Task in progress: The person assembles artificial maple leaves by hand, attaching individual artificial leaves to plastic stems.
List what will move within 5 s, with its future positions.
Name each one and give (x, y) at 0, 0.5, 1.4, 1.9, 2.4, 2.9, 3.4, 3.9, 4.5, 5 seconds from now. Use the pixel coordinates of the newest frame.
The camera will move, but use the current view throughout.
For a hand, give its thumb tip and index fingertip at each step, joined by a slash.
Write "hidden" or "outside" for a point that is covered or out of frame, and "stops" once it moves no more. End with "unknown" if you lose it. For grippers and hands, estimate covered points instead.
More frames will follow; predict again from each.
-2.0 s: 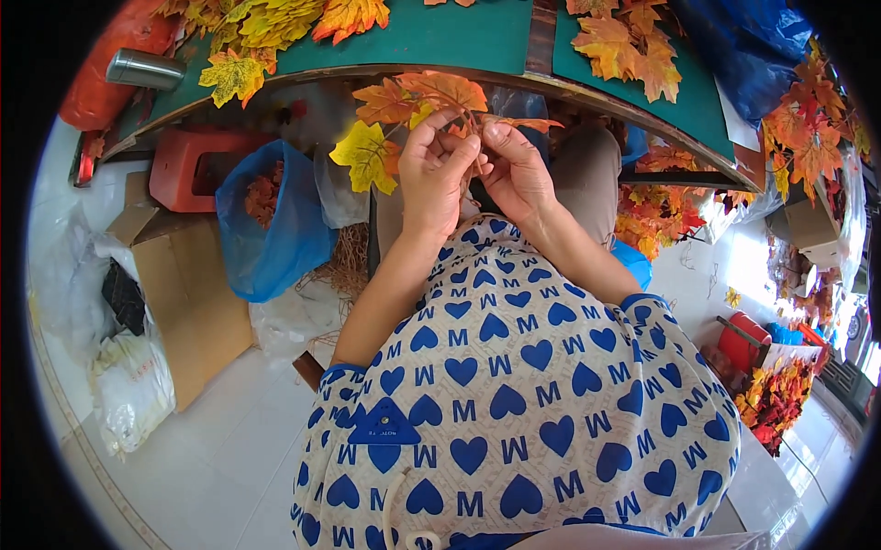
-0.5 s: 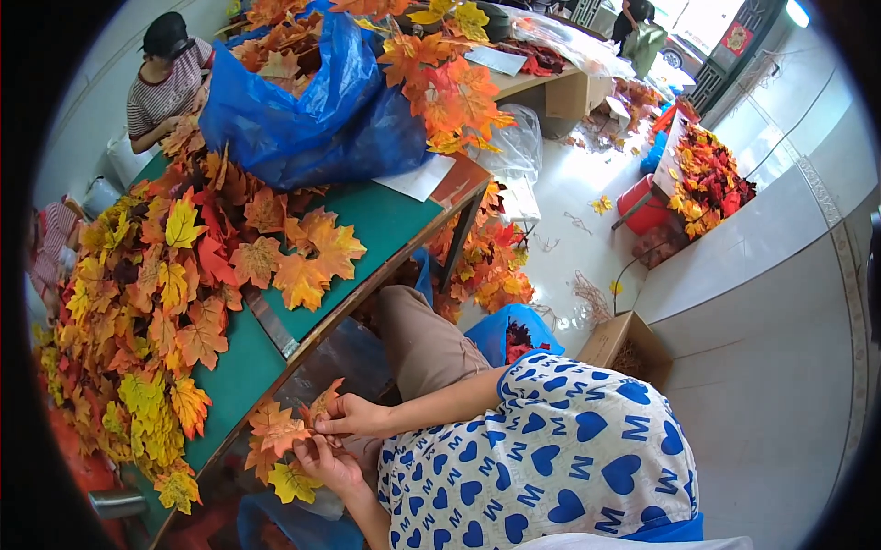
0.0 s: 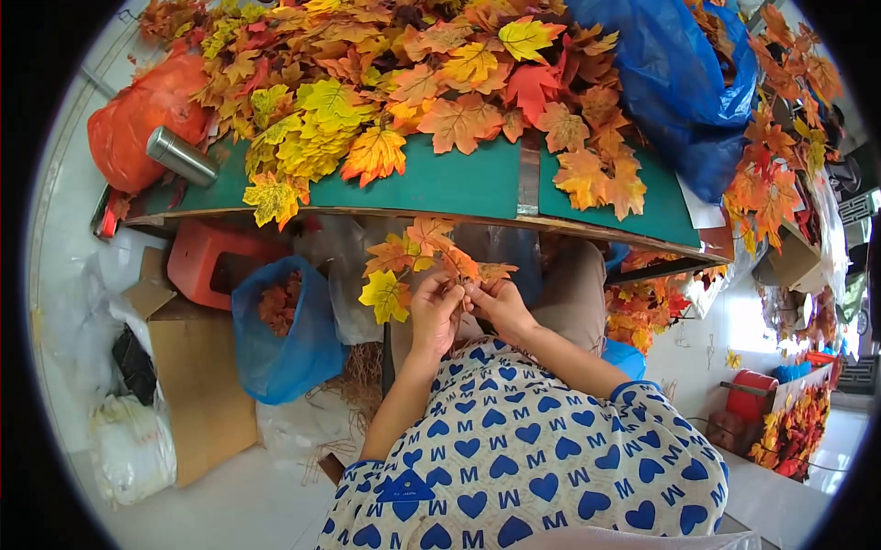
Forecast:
artificial maple leaf sprig on plastic stem: (420, 264) (444, 265) (445, 266) (441, 267) (425, 280) (410, 260) (354, 264) (355, 274) (378, 255) (400, 253)
left hand: (464, 286)/(459, 276) (431, 281)/(435, 281) (433, 280)/(441, 292) (423, 286)/(431, 294) (426, 287)/(435, 288) (419, 287)/(422, 274) (400, 297)/(391, 273) (414, 290)/(408, 275) (409, 285)/(407, 271) (447, 280)/(439, 254)
right hand: (476, 284)/(469, 289) (738, 344)/(744, 341) (763, 362)/(763, 364) (765, 354)/(764, 356) (721, 358)/(722, 364) (524, 324)/(506, 313) (419, 145)/(402, 131) (425, 95)/(412, 88) (472, 86)/(468, 84) (502, 239)/(499, 233)

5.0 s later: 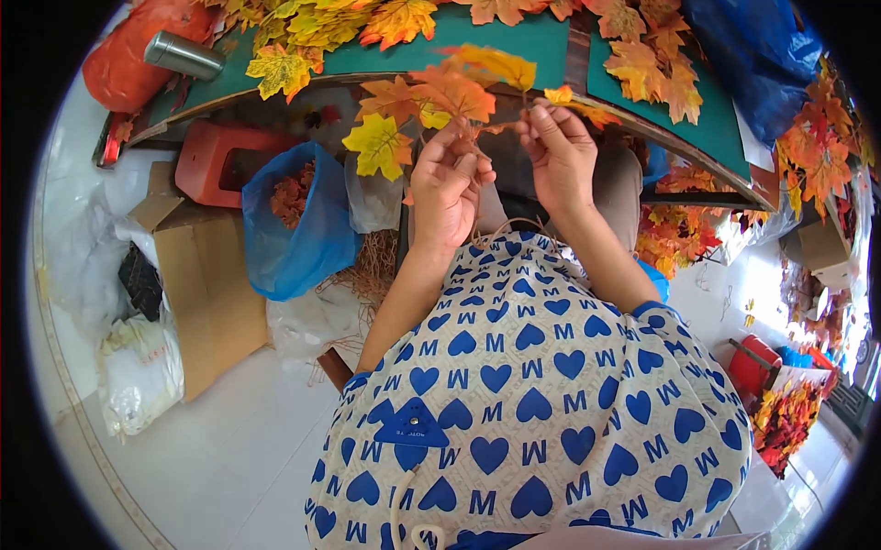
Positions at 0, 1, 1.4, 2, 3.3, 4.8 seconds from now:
artificial maple leaf sprig on plastic stem: (417, 117) (498, 146) (471, 137) (443, 150) (443, 132) (464, 146)
yellow-orange maple leaves: (520, 77) (557, 159) (548, 145) (540, 142) (508, 116) hidden
left hand: (471, 150)/(464, 121) (516, 201)/(527, 205) (511, 189)/(512, 165) (530, 175)/(499, 127) (498, 144)/(476, 138) (464, 190)/(467, 179)
right hand: (540, 111)/(538, 106) (526, 163)/(522, 165) (538, 159)/(535, 155) (543, 158)/(538, 158) (496, 198)/(491, 195) (516, 1)/outside

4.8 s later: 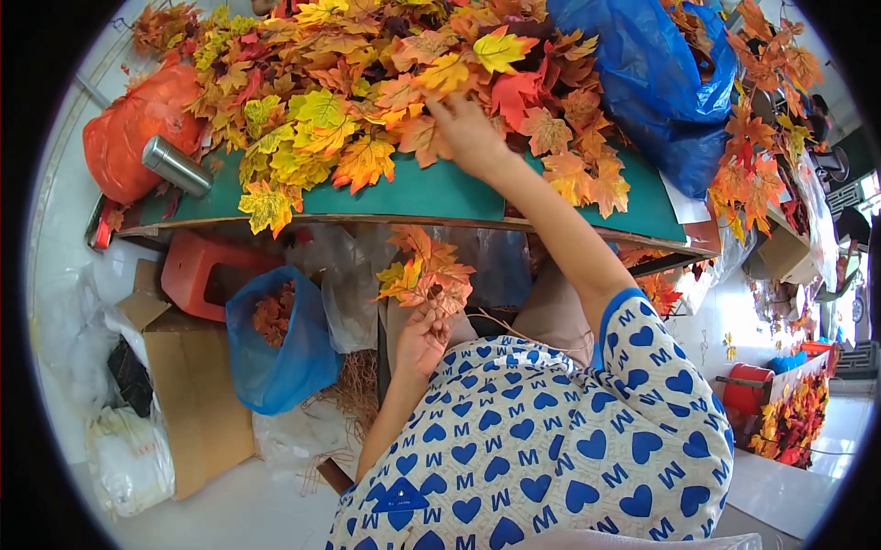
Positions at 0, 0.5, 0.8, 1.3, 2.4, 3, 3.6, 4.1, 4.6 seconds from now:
artificial maple leaf sprig on plastic stem: (427, 272) (433, 274) (434, 274) (417, 262) (395, 298) (388, 296) (394, 283) stops
salmon-orange maple leaf: (420, 137) (442, 144) (433, 161) stops
left hand: (431, 311)/(433, 302) (440, 303)/(442, 289) (441, 307)/(443, 291) (441, 294)/(438, 279) (399, 351)/(406, 355) (405, 359)/(405, 353) (412, 348)/(413, 340) stops
right hand: (458, 133)/(435, 99) (477, 137)/(458, 118) (496, 158)/(473, 140) (618, 152)/(614, 142) (571, 109)/(585, 87) (598, 154)/(600, 132) (605, 249)/(615, 192) (590, 194)/(594, 160) (607, 157)/(600, 141)

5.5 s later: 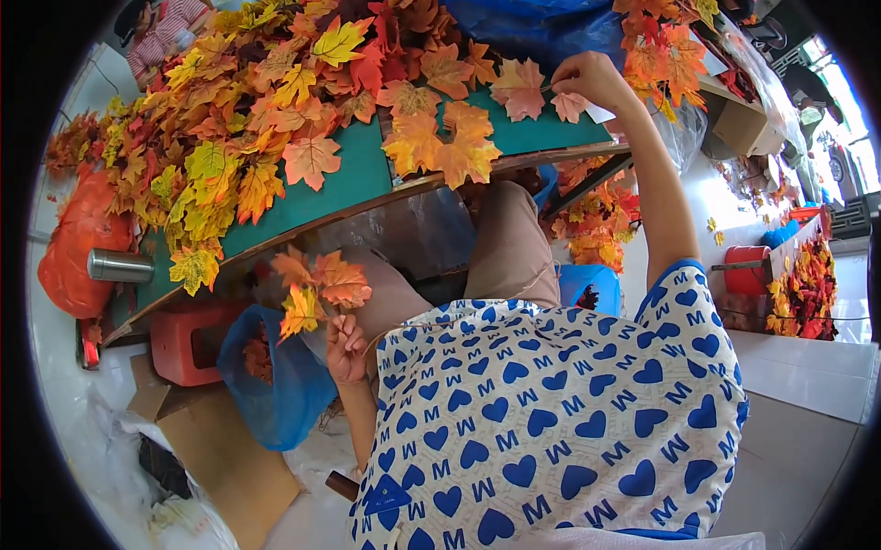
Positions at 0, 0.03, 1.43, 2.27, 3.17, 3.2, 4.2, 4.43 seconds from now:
artificial maple leaf sprig on plastic stem: (317, 287) (318, 286) (319, 266) (322, 253) (333, 247) stops
pink-orange maple leaf: hidden hidden (414, 225) (412, 235) (404, 242) (405, 241) (421, 246) (419, 248)
left hand: (342, 336)/(336, 323) (341, 334)/(336, 320) (380, 275)/(364, 258) (384, 275)/(365, 260) (385, 279)/(366, 256) (386, 278)/(367, 256) (391, 276)/(380, 259) (391, 276)/(380, 265)
right hand: (560, 85)/(558, 78) (561, 84)/(559, 77) (392, 244)/(385, 245) (389, 262)/(386, 260) (385, 270)/(382, 265) (386, 271)/(382, 266) (399, 267)/(396, 261) (397, 266)/(394, 260)

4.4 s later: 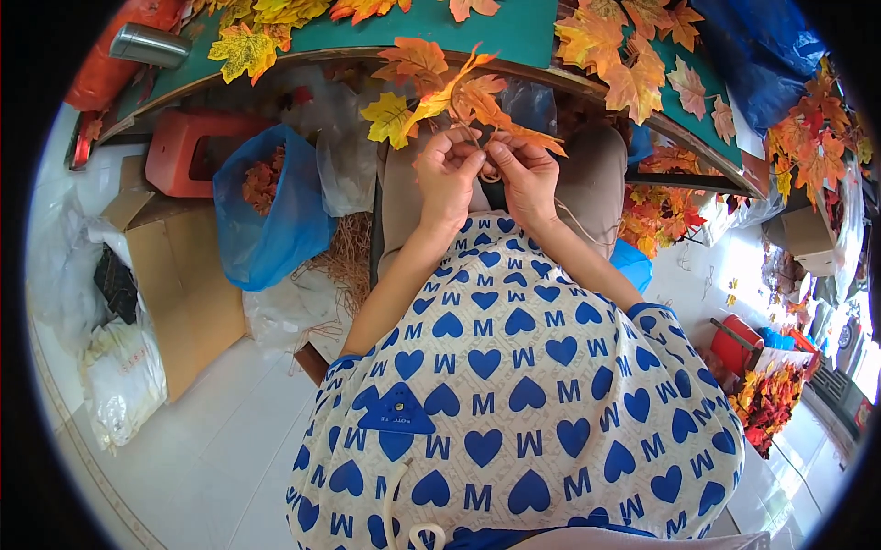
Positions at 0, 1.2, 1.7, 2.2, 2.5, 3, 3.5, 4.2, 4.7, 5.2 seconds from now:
artificial maple leaf sprig on plastic stem: (434, 96) (432, 102) (436, 101) (380, 120) (389, 108) (404, 107) (434, 107) (441, 118) (447, 100) (448, 89)
salmon-orange maple leaf: (472, 7) (472, 7) (472, 7) (472, 7) (472, 7) (472, 7) (472, 7) outside outside (602, 118)
pink-orange maple leaf: (530, 139) (521, 139) (514, 139) (481, 97) (473, 88) (460, 101) (503, 97) (519, 124) (516, 83) (498, 64)
left hand: (484, 151)/(478, 134) (481, 151)/(475, 136) (468, 148)/(467, 141) (443, 131)/(439, 124) (429, 126)/(425, 121) (413, 127)/(416, 117) (476, 135)/(490, 141) (495, 161)/(504, 155) (513, 132)/(509, 119) (518, 114)/(518, 95)
right hand: (497, 144)/(495, 137) (484, 149)/(482, 148) (482, 149)/(478, 154) (506, 159)/(494, 138) (520, 148)/(503, 130) (492, 160)/(480, 151) (516, 170)/(499, 180) outside outside (548, 118)/(553, 97)

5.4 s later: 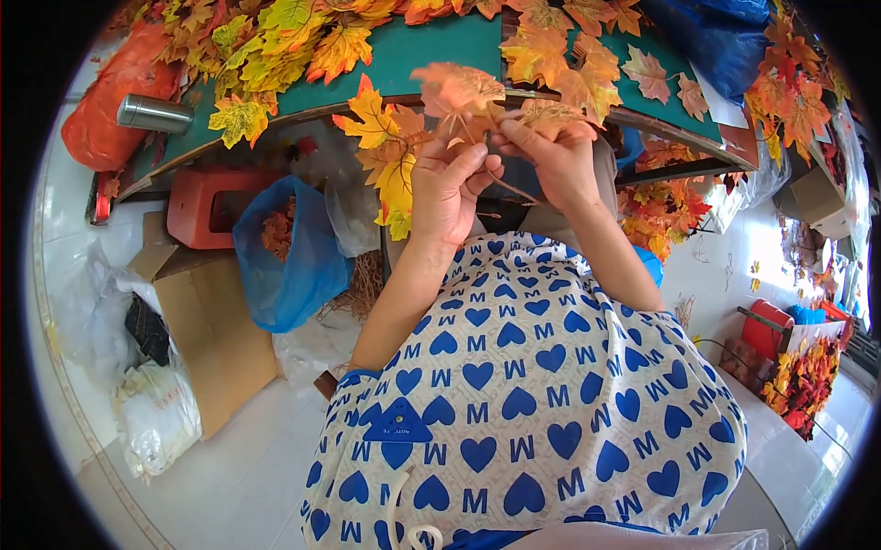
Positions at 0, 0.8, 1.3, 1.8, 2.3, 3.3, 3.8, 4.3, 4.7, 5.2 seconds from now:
artificial maple leaf sprig on plastic stem: (410, 137) (408, 140) (410, 142) (411, 142) (408, 145) (376, 143) (369, 156) (401, 151) (445, 176) (441, 167)
salmon-orange maple leaf: (553, 118) (542, 126) (543, 130) (542, 133) (542, 137) (413, 123) (406, 177) hidden hidden hidden
left hand: (476, 148)/(467, 120) (485, 147)/(467, 108) (487, 149)/(471, 113) (489, 151)/(469, 112) (487, 152)/(476, 124) (413, 141)/(400, 119) (417, 152)/(420, 137) (452, 180)/(455, 176) (450, 199)/(464, 198) (413, 192)/(425, 181)
right hand: (512, 125)/(507, 112) (505, 134)/(502, 121) (508, 132)/(501, 125) (509, 135)/(506, 124) (502, 144)/(504, 129) (492, 175)/(481, 159) (481, 180)/(455, 151) (432, 234)/(398, 184) (455, 146)/(448, 129) outside

